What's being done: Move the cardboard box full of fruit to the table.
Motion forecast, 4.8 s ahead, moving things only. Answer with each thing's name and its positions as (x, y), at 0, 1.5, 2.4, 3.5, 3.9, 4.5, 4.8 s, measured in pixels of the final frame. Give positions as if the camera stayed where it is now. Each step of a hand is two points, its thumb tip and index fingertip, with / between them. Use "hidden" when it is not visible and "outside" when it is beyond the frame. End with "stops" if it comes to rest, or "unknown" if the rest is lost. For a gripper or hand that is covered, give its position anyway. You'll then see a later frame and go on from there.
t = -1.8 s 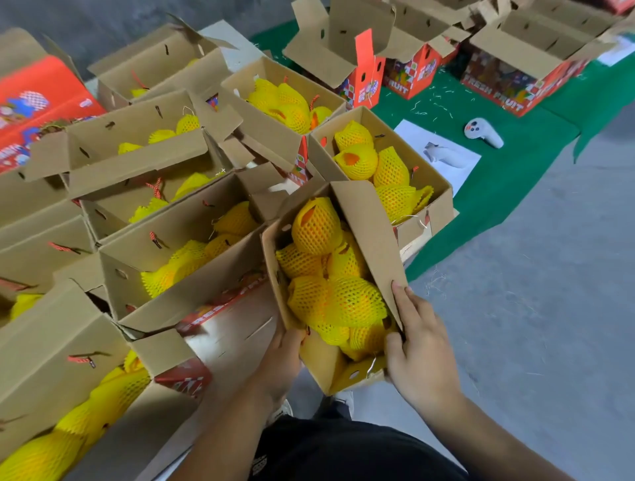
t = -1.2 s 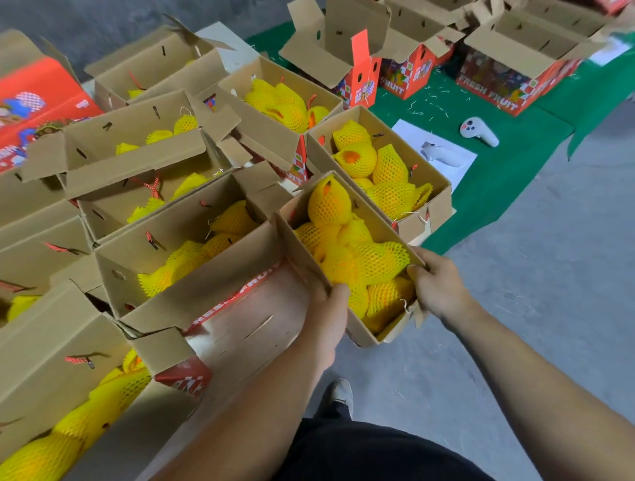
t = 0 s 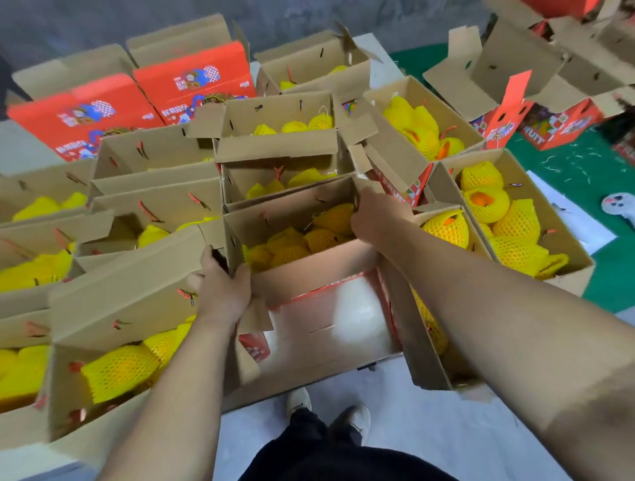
partly filled cardboard fruit box: (300, 241) (300, 234) (287, 192) (352, 371) outside outside outside
left hand: (244, 268)/(210, 249) (228, 224)/(218, 234) (211, 193)/(178, 159) unknown
right hand: (360, 219)/(363, 200) (372, 202)/(370, 197) (394, 122)/(390, 134) (476, 226)/(466, 251) (537, 358)/(506, 346) outside outside

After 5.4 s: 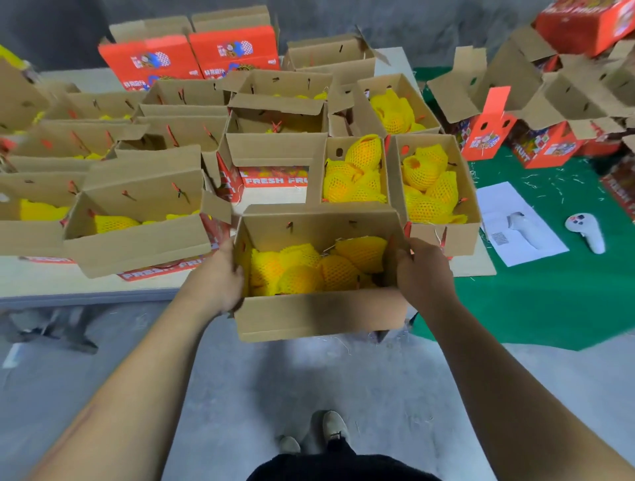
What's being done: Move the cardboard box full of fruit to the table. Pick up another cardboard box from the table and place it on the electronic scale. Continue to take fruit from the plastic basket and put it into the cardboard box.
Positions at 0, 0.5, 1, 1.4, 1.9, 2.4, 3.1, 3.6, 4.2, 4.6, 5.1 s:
partly filled cardboard fruit box: (319, 273) (239, 322) outside outside outside outside outside stops
left hand: (236, 267)/(241, 238) (108, 360)/(123, 333) outside outside outside outside outside outside outside outside outside
right hand: (403, 249)/(396, 249) (295, 259)/(292, 260) outside outside outside outside outside outside outside outside outside

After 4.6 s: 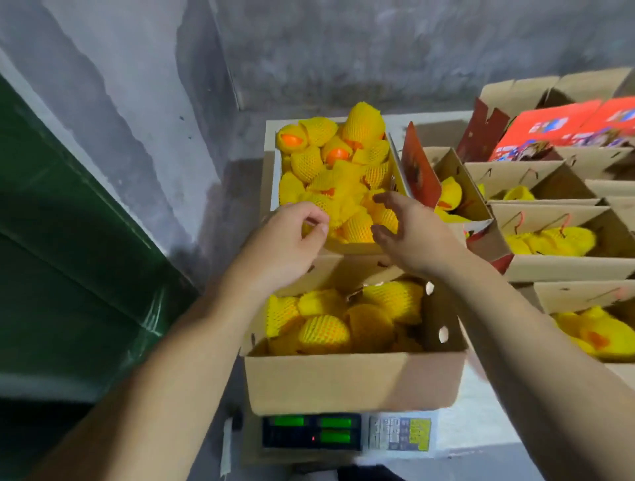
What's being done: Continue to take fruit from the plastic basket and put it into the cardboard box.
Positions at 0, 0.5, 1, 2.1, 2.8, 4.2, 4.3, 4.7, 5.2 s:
orange fruit in yellow foam net: (335, 181) (335, 181) (331, 187) (337, 172) (315, 203) hidden hidden hidden (282, 311)
orange fruit in long yellow foam net: (363, 125) (363, 125) (368, 120) (363, 124) (358, 140) (280, 339) (279, 339) (297, 340) (404, 251)
left hand: (325, 222)/(331, 219) (339, 214)/(331, 189) (337, 212)/(330, 192) (359, 155)/(322, 158) (294, 188)/(302, 187) (265, 443)/(239, 338) (263, 431)/(229, 344) (250, 443)/(230, 367) (267, 441)/(265, 390)
right hand: (373, 227)/(375, 196) (366, 176)/(368, 148) (361, 149)/(354, 123) (372, 134)/(375, 110) (346, 127)/(340, 144) (227, 410)/(210, 409) (229, 417)/(219, 407) (242, 437)/(249, 385) (340, 328)/(418, 262)

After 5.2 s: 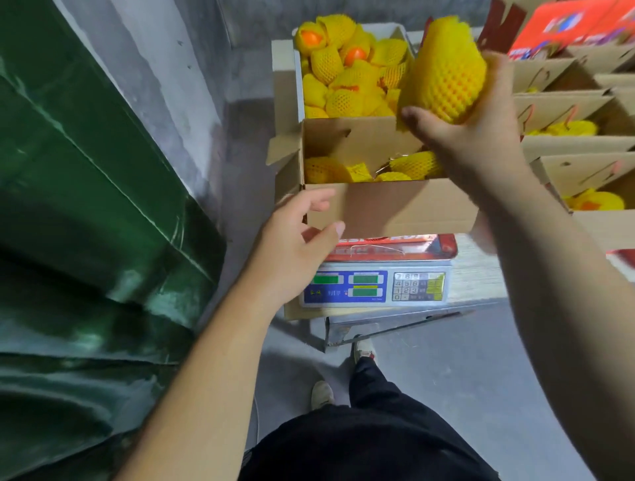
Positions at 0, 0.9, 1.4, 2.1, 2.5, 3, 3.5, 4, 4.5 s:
orange fruit in long yellow foam net: (444, 74) (369, 155) stops
orange fruit in yellow foam net: (311, 38) (311, 38) (311, 38) (311, 38) (317, 35) (316, 55) (328, 71) (330, 72) (321, 102)
orange fruit in yellow foam net: (337, 29) (337, 29) (337, 29) (337, 29) (335, 28) (331, 49) (358, 59) (394, 65) (387, 65)
left hand: (339, 220)/(334, 186) (314, 205)/(323, 201) (336, 175)/(341, 169) (347, 53)/(341, 37) (328, 44)/(314, 12) (330, 58)/(313, 38) (346, 87)/(328, 61) (355, 89)/(314, 54) (334, 60)/(312, 85)
right hand: (402, 109)/(461, 68) (324, 211)/(316, 177) (344, 180)/(336, 160) (380, 49)/(375, 44) (350, 36)/outside (336, 58)/(330, 28) (353, 79)/(358, 44) (380, 52)/(382, 57) (365, 48)/(361, 47)

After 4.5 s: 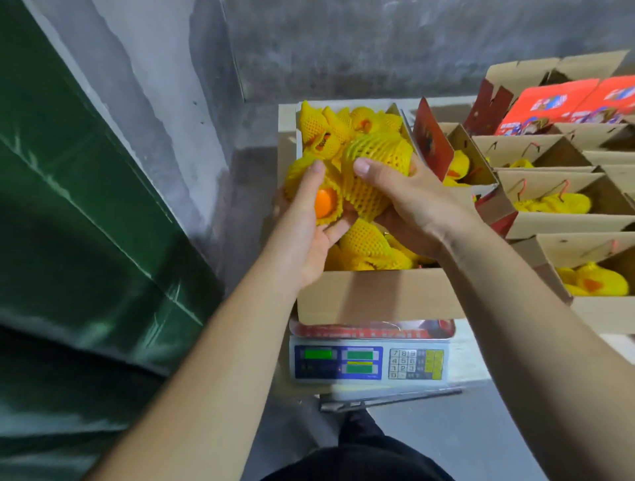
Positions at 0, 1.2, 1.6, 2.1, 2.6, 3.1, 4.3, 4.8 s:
orange fruit in yellow foam net: (315, 191) hidden hidden hidden (423, 259) stops
orange fruit in yellow foam net: (376, 173) (397, 260) (370, 285) (378, 300) (394, 226) stops
left hand: (326, 166)/(306, 177) (344, 305)/(343, 267) (333, 334)/(342, 309) (349, 370)/(363, 312) (345, 339)/(350, 295) (337, 340)/(349, 314) (349, 185)/(360, 175) (346, 186)/(356, 165)
right hand: (354, 162)/(351, 154) (394, 288)/(369, 250) (376, 328)/(356, 284) (387, 318)/(389, 288) (400, 250)/(403, 211) (371, 328)/(355, 299) (368, 194)/(349, 175) (397, 206)/(402, 171)

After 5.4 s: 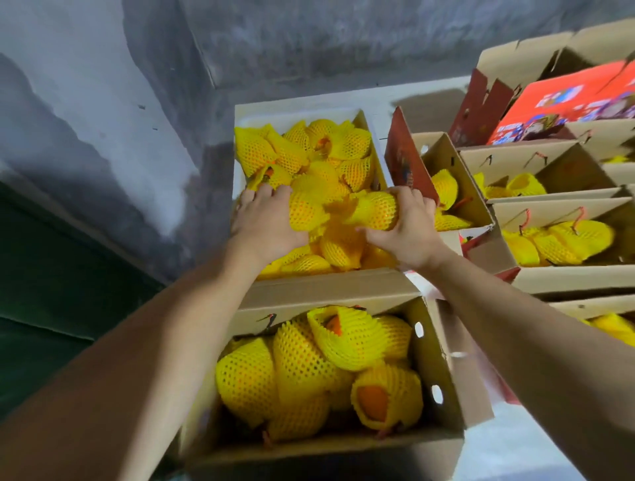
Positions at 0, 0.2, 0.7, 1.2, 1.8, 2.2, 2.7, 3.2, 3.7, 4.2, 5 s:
orange fruit in yellow foam net: (301, 211) (293, 203) (216, 350) (306, 428) (306, 428) (306, 428) (306, 428) (306, 428) (306, 428) hidden hidden
orange fruit in yellow foam net: (377, 211) (378, 186) (318, 354) outside outside outside outside outside outside outside outside
left hand: (307, 235)/(285, 189) (308, 231)/(277, 183) (185, 402)/(212, 351) outside/(249, 449) outside outside outside outside outside outside outside
right hand: (357, 232)/(386, 199) (350, 201)/(388, 176) (336, 329)/(300, 301) outside/(339, 442) outside outside outside outside outside outside outside

